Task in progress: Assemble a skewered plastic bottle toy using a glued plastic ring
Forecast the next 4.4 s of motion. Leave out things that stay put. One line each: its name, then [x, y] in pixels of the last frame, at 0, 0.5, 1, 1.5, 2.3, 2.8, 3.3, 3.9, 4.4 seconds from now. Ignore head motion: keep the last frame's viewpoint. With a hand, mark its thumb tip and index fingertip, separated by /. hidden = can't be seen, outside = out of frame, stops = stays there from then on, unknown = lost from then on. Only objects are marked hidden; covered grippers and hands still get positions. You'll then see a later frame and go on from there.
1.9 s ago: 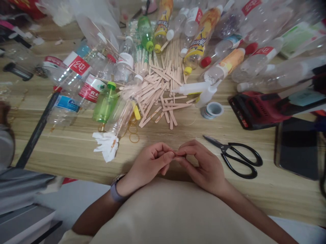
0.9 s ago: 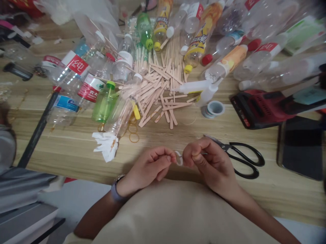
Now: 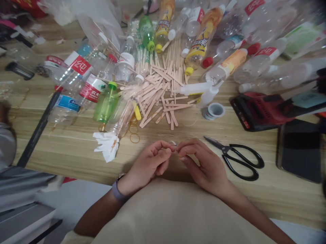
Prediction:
white plastic ring: [174, 144] [174, 149] [176, 152] [176, 151] [175, 150] [175, 156] [172, 164] stops
left hand: [172, 147]/[172, 154] [171, 152]/[173, 153] [172, 154]/[173, 153] [170, 156]/[170, 156] [172, 155]/[170, 156] [174, 154]/[170, 157] [173, 155]/[171, 160] [174, 157]/[174, 162] [173, 157]/[174, 162]
right hand: [183, 154]/[180, 160] [183, 150]/[181, 153] [182, 149]/[175, 149] [182, 148]/[177, 149] [183, 149]/[177, 150] [179, 153]/[173, 154] [178, 155]/[175, 160] stops

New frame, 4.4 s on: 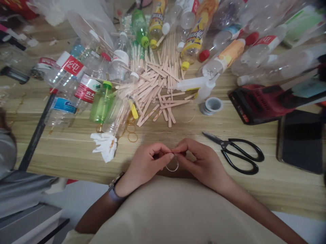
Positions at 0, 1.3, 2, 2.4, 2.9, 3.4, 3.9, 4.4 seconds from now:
white plastic ring: [172, 163] [173, 152] [175, 150] [171, 151] [169, 152] [168, 150] [170, 147] [171, 150]
thin beige thread: hidden [155, 140] [184, 150] [170, 157] [169, 158] [163, 155] [158, 151] [153, 148]
left hand: [171, 154]/[172, 160] [169, 152]/[171, 155] [153, 148]/[151, 162] [162, 149]/[158, 164] [162, 152]/[159, 167] [163, 147]/[161, 166] [170, 156]/[168, 174] [171, 161]/[164, 175]
right hand: [178, 153]/[173, 157] [174, 151]/[172, 153] [190, 147]/[195, 151] [180, 155]/[182, 159] [178, 157]/[177, 163] [174, 157]/[172, 163] [174, 158]/[173, 162] [172, 161]/[172, 163]

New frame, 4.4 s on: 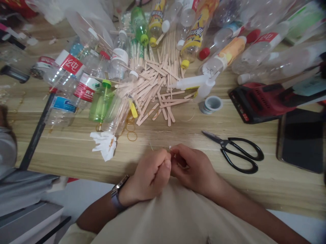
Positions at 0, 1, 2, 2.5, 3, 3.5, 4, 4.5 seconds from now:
white plastic ring: [170, 148] [167, 160] hidden hidden [174, 162] [176, 162] [176, 159] [171, 152]
thin beige thread: [152, 147] [149, 146] [153, 148] [153, 149] [164, 152] [164, 162] hidden hidden
left hand: [170, 160]/[163, 173] [161, 155]/[157, 172] [170, 160]/[168, 179] [170, 165]/[163, 179] [156, 144]/[149, 155] [156, 144]/[150, 146] [173, 156]/[175, 157] [169, 151]/[167, 158]
right hand: [171, 160]/[171, 162] [176, 149]/[174, 150] [174, 157]/[172, 159] [176, 159]/[173, 164] [171, 156]/[169, 160] [171, 156]/[170, 157] [175, 152]/[169, 154] [178, 152]/[172, 149]

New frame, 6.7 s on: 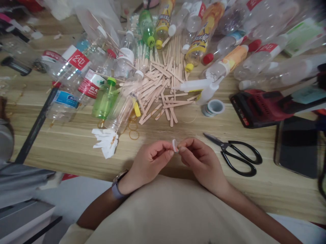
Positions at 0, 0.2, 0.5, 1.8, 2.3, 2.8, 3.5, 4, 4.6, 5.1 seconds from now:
white plastic ring: [175, 146] [177, 147] [177, 149] [177, 153] [175, 147] [178, 138] [170, 133] [162, 130] [163, 131] [174, 134]
translucent glue bottle with yellow label: [208, 93] [208, 93] [208, 93] [208, 93] [208, 93] [208, 93] [216, 94] [194, 119] [202, 123] [214, 115]
left hand: [172, 150]/[176, 152] [174, 152]/[178, 155] [174, 152]/[179, 156] [174, 157]/[176, 162] [171, 149]/[172, 154] [173, 139]/[173, 147] [168, 133]/[168, 142] [160, 130]/[162, 135] [161, 131]/[163, 136] [170, 142]/[172, 144]
right hand: [178, 146]/[181, 152] [177, 147]/[185, 155] [173, 149]/[183, 156] [170, 151]/[177, 155] unknown

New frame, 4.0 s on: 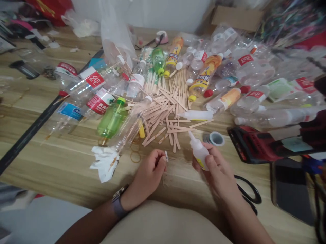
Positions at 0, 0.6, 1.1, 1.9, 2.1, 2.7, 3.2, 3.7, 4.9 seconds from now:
white plastic ring: [166, 156] [167, 157] [177, 162] [182, 164] [182, 159] [179, 157] [177, 157] [178, 159] [179, 161]
translucent glue bottle with yellow label: [200, 152] [207, 157] [219, 152] [210, 155] [212, 154] [230, 160] [195, 158] stops
left hand: [164, 156]/[165, 162] [165, 158]/[166, 163] [173, 171]/[174, 172] [182, 173]/[181, 171] [180, 166]/[182, 165] [177, 159]/[178, 164] [175, 159]/[176, 163] [176, 163]/[178, 165] [176, 165]/[178, 167]
right hand: [207, 154]/[197, 148] [204, 163]/[204, 147] [234, 149]/[212, 143] [222, 148]/[201, 146] [225, 149]/[204, 144] [218, 162]/[229, 148] [184, 162]/[188, 154] [185, 163]/[186, 156] [182, 164]/[189, 153]

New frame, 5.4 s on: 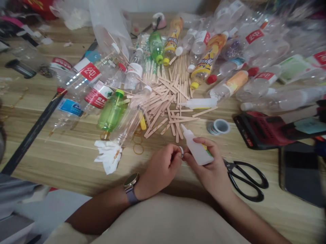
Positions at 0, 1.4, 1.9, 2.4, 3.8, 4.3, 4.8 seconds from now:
white plastic ring: [181, 151] [176, 146] [179, 148] [180, 150] [179, 149] [176, 145] [177, 147]
translucent glue bottle with yellow label: [198, 148] [233, 172] [234, 184] [232, 186] hidden [227, 161] [228, 185]
left hand: [179, 153]/[181, 157] [174, 149]/[176, 151] [177, 152]/[179, 154] [178, 154]/[180, 156] [177, 152]/[178, 156] [174, 148]/[175, 152] [175, 149]/[176, 153]
right hand: [185, 154]/[193, 143] [202, 173]/[217, 155] [197, 175]/[216, 178] [197, 178]/[224, 189] unknown

